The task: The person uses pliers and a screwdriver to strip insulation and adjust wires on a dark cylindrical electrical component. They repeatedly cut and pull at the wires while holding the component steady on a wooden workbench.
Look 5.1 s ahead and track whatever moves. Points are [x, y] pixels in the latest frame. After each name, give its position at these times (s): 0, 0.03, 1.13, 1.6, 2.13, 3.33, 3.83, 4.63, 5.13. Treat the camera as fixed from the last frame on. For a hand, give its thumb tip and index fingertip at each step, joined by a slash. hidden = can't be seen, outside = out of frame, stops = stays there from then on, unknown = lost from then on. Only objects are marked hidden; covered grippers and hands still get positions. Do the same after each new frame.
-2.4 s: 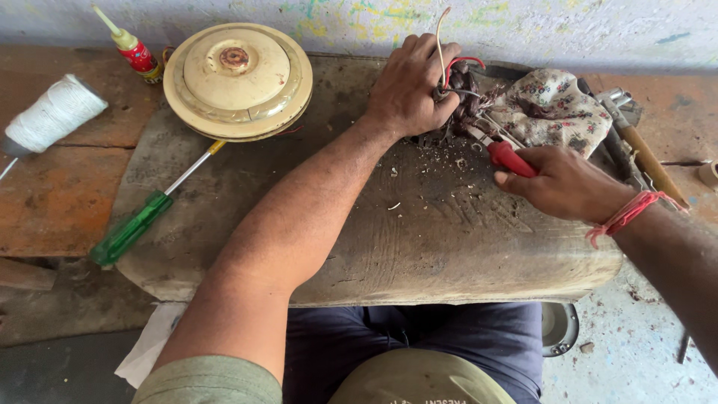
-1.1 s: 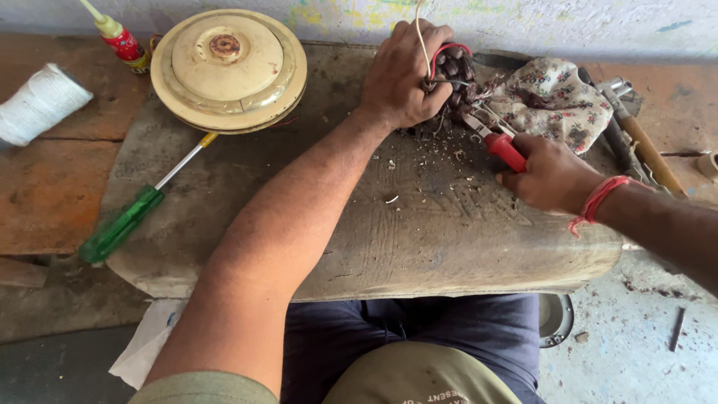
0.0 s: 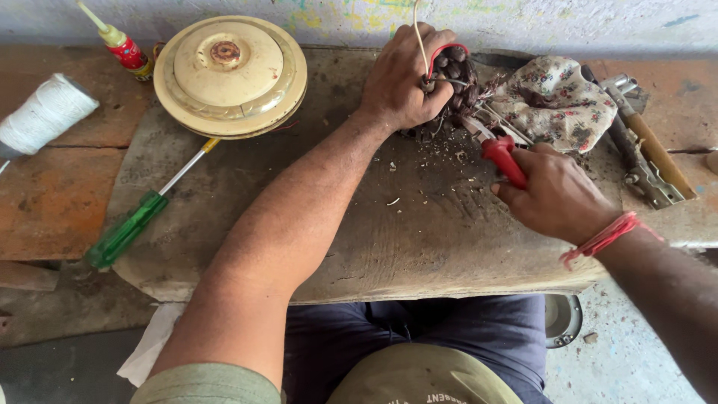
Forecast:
red-handled pliers: [498, 150] [499, 151] [503, 153] [504, 150] [507, 148] [531, 97] [522, 78] [519, 86] [533, 74]
left hand: [439, 79]/[451, 37] [438, 80]/[450, 37] [439, 82]/[453, 37] [448, 90]/[453, 39] [438, 75]/[447, 37] [434, 65]/[435, 40] stops
right hand: [497, 188]/[512, 182] [497, 189]/[511, 180] [499, 184]/[520, 187] [499, 179]/[529, 157] [511, 171]/[534, 150] [545, 143]/[545, 136] [567, 102]/[538, 69] [540, 110]/[542, 84] [544, 93]/[544, 78]

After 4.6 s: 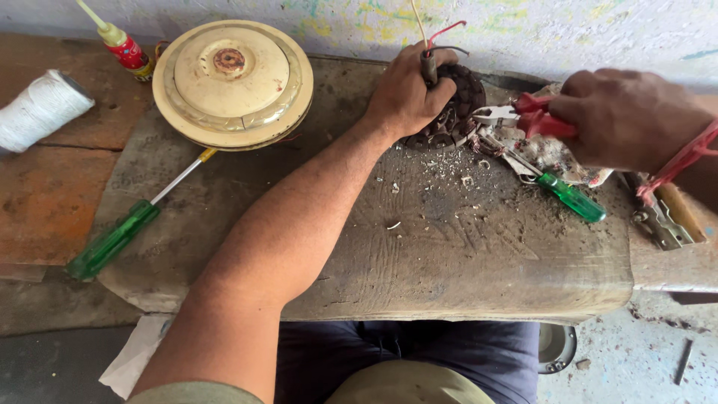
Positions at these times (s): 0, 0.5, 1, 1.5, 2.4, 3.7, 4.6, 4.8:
dark motor stator with wires: [448, 107] [448, 110] [442, 122] [447, 122] [438, 125] stops
red-handled pliers: [534, 116] [551, 105] [547, 92] [537, 96] [525, 96] stops
green-handled screwdriver: [545, 178] [545, 178] [545, 178] [545, 178] hidden [585, 113] [579, 109] [586, 119]
left hand: [445, 84]/[450, 60] [447, 86]/[452, 56] [461, 103]/[455, 66] [434, 136]/[461, 70] [462, 82]/[432, 87] [464, 75]/[439, 86] [462, 81]/[445, 63] [463, 83]/[438, 89]
right hand: [553, 140]/[557, 113] [559, 123]/[560, 107] [537, 105]/[537, 102] [525, 134]/[541, 115] [530, 149]/[527, 145] [506, 119]/[512, 118] [511, 123]/[514, 118] [512, 122]/[520, 121]

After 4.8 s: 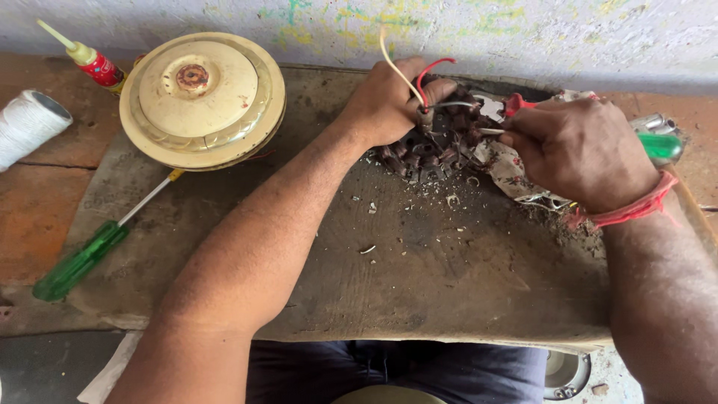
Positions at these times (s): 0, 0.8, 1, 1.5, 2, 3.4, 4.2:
green-handled screwdriver: [583, 140] [573, 129] [571, 129] [585, 137] [570, 136] [579, 130] [586, 120]
left hand: [453, 88]/[430, 93] [453, 100]/[437, 81] [456, 101]/[422, 101] [461, 101]/[423, 101] [457, 105]/[425, 101] [459, 105]/[431, 93] [466, 97]/[445, 95]
right hand: [507, 134]/[517, 132] [502, 135]/[509, 130] [497, 128]/[510, 132] [503, 140]/[515, 140] [501, 142]/[507, 135] [512, 134]/[515, 128] [510, 126]/[514, 109]

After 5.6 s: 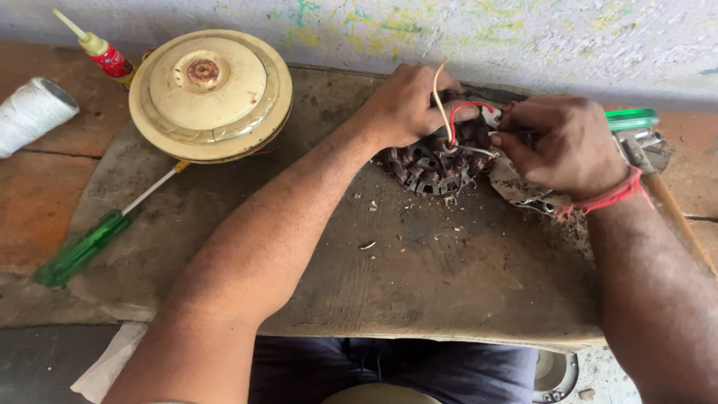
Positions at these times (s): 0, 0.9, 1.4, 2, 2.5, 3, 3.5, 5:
dark motor stator with wires: [435, 148] [438, 149] [437, 150] [434, 151] [441, 142] [444, 137] [444, 136] [452, 126]
red-handled pliers: [505, 116] [505, 116] [505, 116] [505, 116] [514, 128] [549, 104] [585, 62] [523, 167]
green-handled screwdriver: [578, 126] [573, 126] [581, 120] [578, 134] [634, 230] stops
left hand: [473, 120]/[455, 100] [470, 125]/[455, 104] [474, 120]/[459, 100] [465, 121]/[450, 116] [444, 107]/[448, 97] [446, 144]/[458, 95] [484, 119]/[453, 89] [465, 114]/[467, 54]
right hand: [501, 136]/[509, 130] [508, 139]/[510, 131] [510, 138]/[521, 136] [506, 135]/[510, 135] [547, 117]/[557, 110] [560, 106]/[572, 113] [593, 75]/[568, 66] [532, 189]/[539, 178]

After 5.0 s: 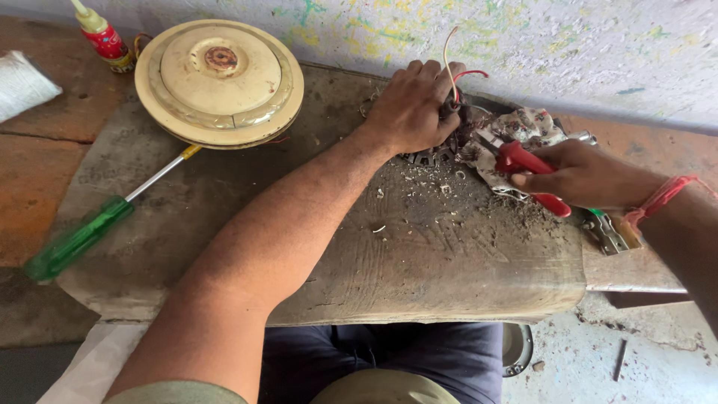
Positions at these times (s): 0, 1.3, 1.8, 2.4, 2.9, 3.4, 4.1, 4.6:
red-handled pliers: [516, 159] [517, 159] [517, 162] [513, 166] [517, 171] [517, 161] [513, 164] [507, 172]
left hand: [452, 118]/[456, 66] [456, 119]/[458, 67] [457, 118]/[459, 67] [456, 118]/[465, 75] [453, 114]/[462, 73] [458, 117]/[463, 72] [457, 120]/[464, 72] [456, 117]/[464, 78]
right hand: [511, 183]/[511, 175] [506, 184]/[512, 176] [507, 191]/[510, 183] [515, 191]/[517, 178] [513, 198]/[535, 188] [516, 186]/[523, 169] [504, 188]/[520, 179] [512, 200]/[520, 183]

